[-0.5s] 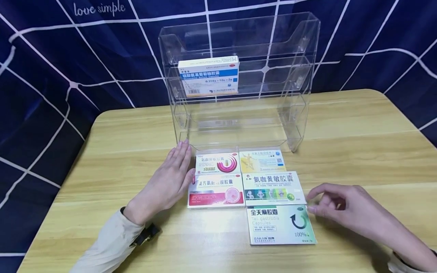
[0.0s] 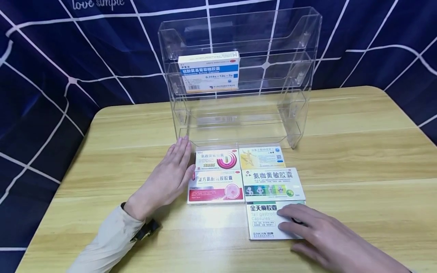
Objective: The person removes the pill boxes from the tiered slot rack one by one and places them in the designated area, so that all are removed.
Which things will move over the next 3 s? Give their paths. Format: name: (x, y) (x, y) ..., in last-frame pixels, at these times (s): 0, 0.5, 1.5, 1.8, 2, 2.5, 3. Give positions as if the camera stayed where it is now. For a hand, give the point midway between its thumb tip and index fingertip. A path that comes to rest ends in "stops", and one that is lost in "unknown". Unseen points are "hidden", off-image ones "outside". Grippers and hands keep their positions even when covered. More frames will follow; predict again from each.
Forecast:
right hand: (289, 240) (287, 237) (272, 119) (256, 82) (251, 70) (242, 64) unknown

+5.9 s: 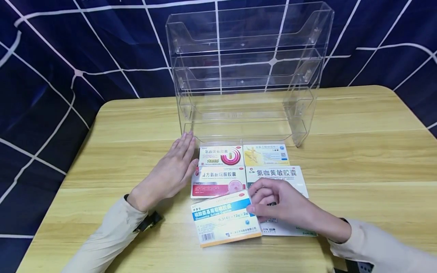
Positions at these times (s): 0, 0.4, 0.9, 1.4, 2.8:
blue and white pill box: (226, 219) (224, 226) (220, 233) (219, 232) hidden
right hand: (255, 205) (248, 206) (241, 228) (230, 248) unknown

